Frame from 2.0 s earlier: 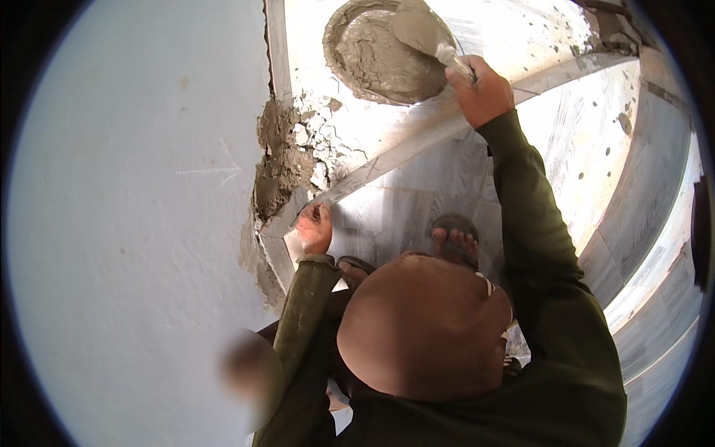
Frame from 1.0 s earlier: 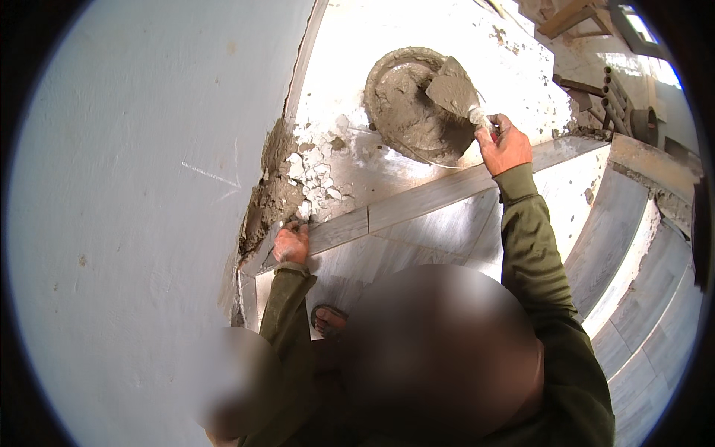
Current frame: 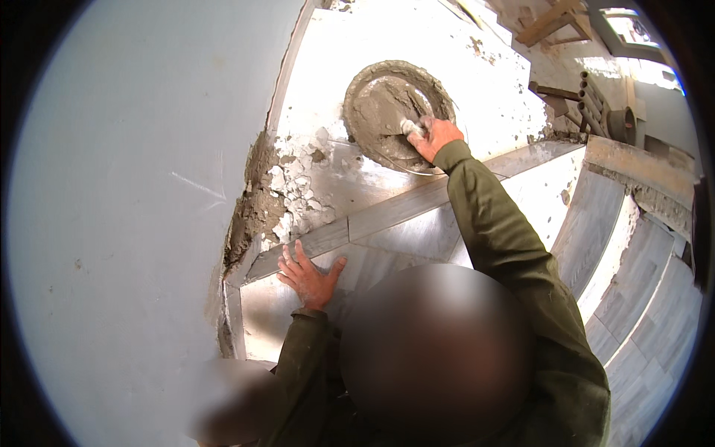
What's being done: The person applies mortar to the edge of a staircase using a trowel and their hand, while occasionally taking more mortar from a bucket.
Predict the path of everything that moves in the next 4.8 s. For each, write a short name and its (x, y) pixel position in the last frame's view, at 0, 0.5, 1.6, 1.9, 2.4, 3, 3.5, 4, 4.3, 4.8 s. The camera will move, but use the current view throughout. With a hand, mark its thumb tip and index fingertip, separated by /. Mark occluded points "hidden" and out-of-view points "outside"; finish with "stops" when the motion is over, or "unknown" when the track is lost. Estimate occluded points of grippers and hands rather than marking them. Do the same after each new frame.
mortar trowel with patterned handle: (402, 123) (396, 122) (309, 221) (427, 130) (403, 132) stops
left hand: (342, 259)/(294, 242) (349, 271)/(297, 242) (355, 265)/(297, 248) (338, 260)/(294, 249) (320, 270)/(270, 258) (333, 278)/(277, 255) stops
right hand: (411, 136)/(421, 127) (424, 135)/(424, 139) (342, 235)/(346, 213) (439, 157)/(444, 141) (349, 187)/(346, 173) (331, 206)/(332, 204) (316, 180)/(312, 164) (311, 178)/(311, 164) (317, 183)/(325, 168) (323, 168)/(323, 158)

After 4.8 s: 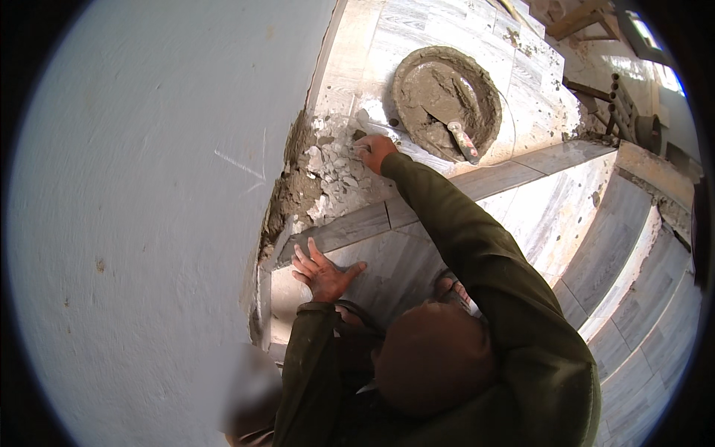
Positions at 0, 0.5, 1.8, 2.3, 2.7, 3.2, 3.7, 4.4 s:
white rubble chip: hidden (302, 225) (259, 242) (258, 238) (257, 238) hidden hidden hidden
white rubble chip: hidden hidden hidden hidden hidden hidden (325, 202) (258, 251)
left hand: (362, 267)/(304, 242) (364, 268)/(308, 243) (336, 277)/(315, 255) (338, 277)/(314, 253) (338, 276)/(315, 250) (359, 267)/(302, 243) (362, 269)/(305, 242) unknown
right hand: (355, 153)/(355, 143) (311, 226)/(308, 221) (256, 249)/(258, 242) (254, 246)/(261, 239) (255, 245)/(266, 240) (334, 186)/(334, 177) (324, 202)/(329, 197) (258, 260)/(261, 250)

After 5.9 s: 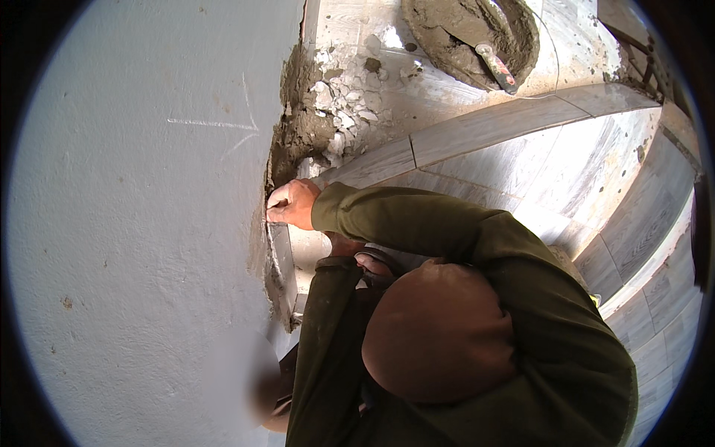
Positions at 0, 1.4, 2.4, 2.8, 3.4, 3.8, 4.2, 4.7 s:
mortar trowel with patterned handle: (477, 44) (469, 14) (452, 46) (466, 133) (365, 127) (323, 162) (295, 164) (290, 167)
right hand: (270, 216)/(272, 211) (482, 31)/(487, 26) (491, 74)/(478, 63) (491, 180)/(480, 175) (406, 149)/(398, 132) (358, 161)/(348, 154) (311, 156)/(312, 152) (312, 159)/(309, 153)

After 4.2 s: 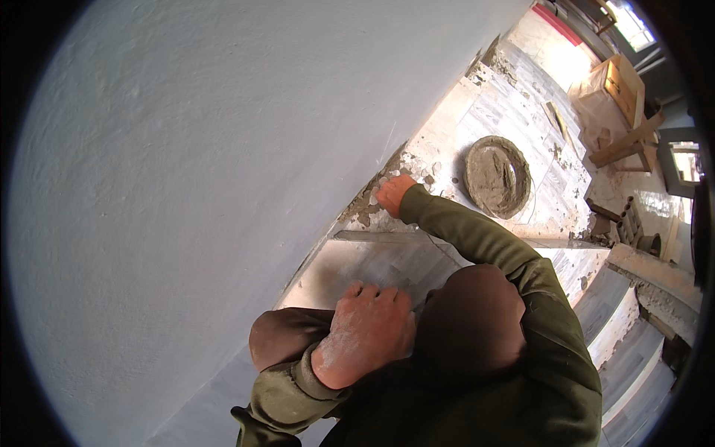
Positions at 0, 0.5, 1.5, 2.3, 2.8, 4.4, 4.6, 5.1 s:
mortar trowel with patterned handle: (372, 200) (378, 196) (368, 207) (360, 203) (380, 209) (365, 208) (404, 189) (383, 186)
left hand: (407, 318)/(400, 306) (414, 312)/(404, 302) (444, 312)/(443, 303) (433, 328)/(436, 313) (424, 332)/(424, 317) (427, 319)/(420, 306) (431, 324)/(426, 311) (421, 330)/(417, 317)
right hand: (388, 200)/(389, 199) (399, 197)/(397, 194) (369, 228)/(370, 234) (373, 220)/(384, 216) (383, 220)/(385, 223) (380, 218)/(383, 241) (413, 205)/(420, 212) (387, 193)/(394, 199)

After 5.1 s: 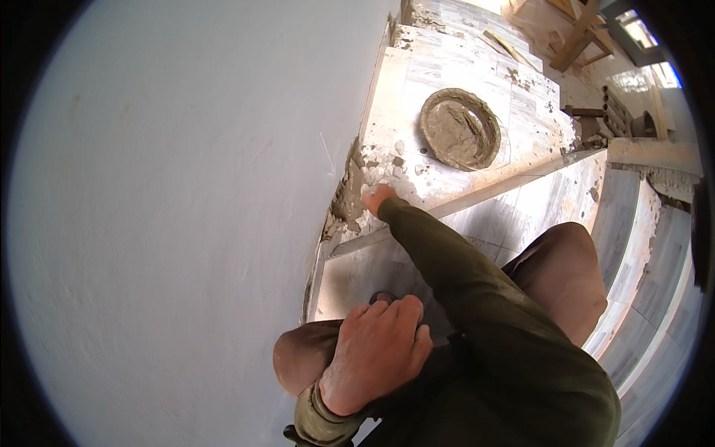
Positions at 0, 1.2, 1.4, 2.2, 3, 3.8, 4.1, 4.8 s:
mortar trowel with patterned handle: (357, 188) (367, 198) (369, 207) (346, 219) (335, 222) (375, 173) (392, 145) (464, 128)
left hand: (422, 328)/(412, 318) (432, 320)/(421, 312) (432, 328)/(425, 319) (425, 317)/(419, 306) (432, 313)/(428, 300) (444, 324)/(441, 310) (433, 326)/(429, 311) (381, 341)/(379, 323)
right hand: (363, 193)/(374, 195) (381, 210)/(387, 219) (379, 215)/(389, 220) (345, 232)/(354, 236) (335, 244)/(342, 249) (389, 188)/(393, 192) (401, 161)/(405, 163) (474, 134)/(480, 141)

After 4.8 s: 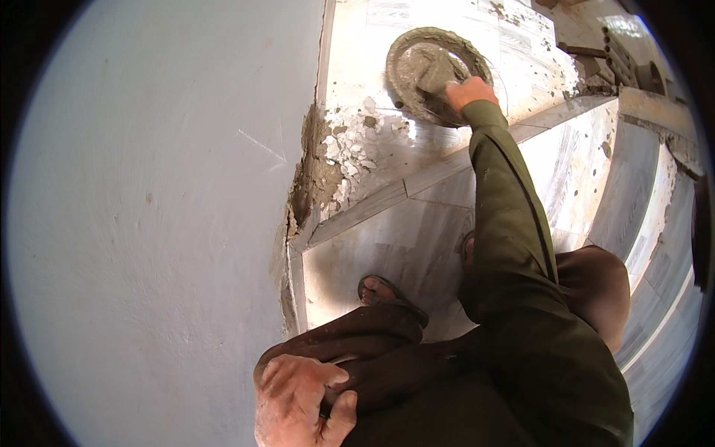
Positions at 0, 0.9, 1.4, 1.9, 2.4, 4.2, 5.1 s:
mortar trowel with patterned handle: (440, 77) (451, 95) stops
small mortar-stained rubble chip: hidden hidden (328, 204) (299, 225) (285, 230) stops
left hand: (344, 393)/(337, 379) (305, 372)/(297, 357) (307, 365)/(301, 352) (290, 335)/(285, 326) (298, 330)/(297, 325) (292, 340)/(287, 327) (290, 339)/(284, 326)
right hand: (453, 84)/(462, 90) (335, 212)/(337, 207) (323, 211)/(332, 200) (300, 228)/(305, 220) (286, 234)/(290, 228) (285, 232)/(285, 228) (284, 233)/(283, 229)

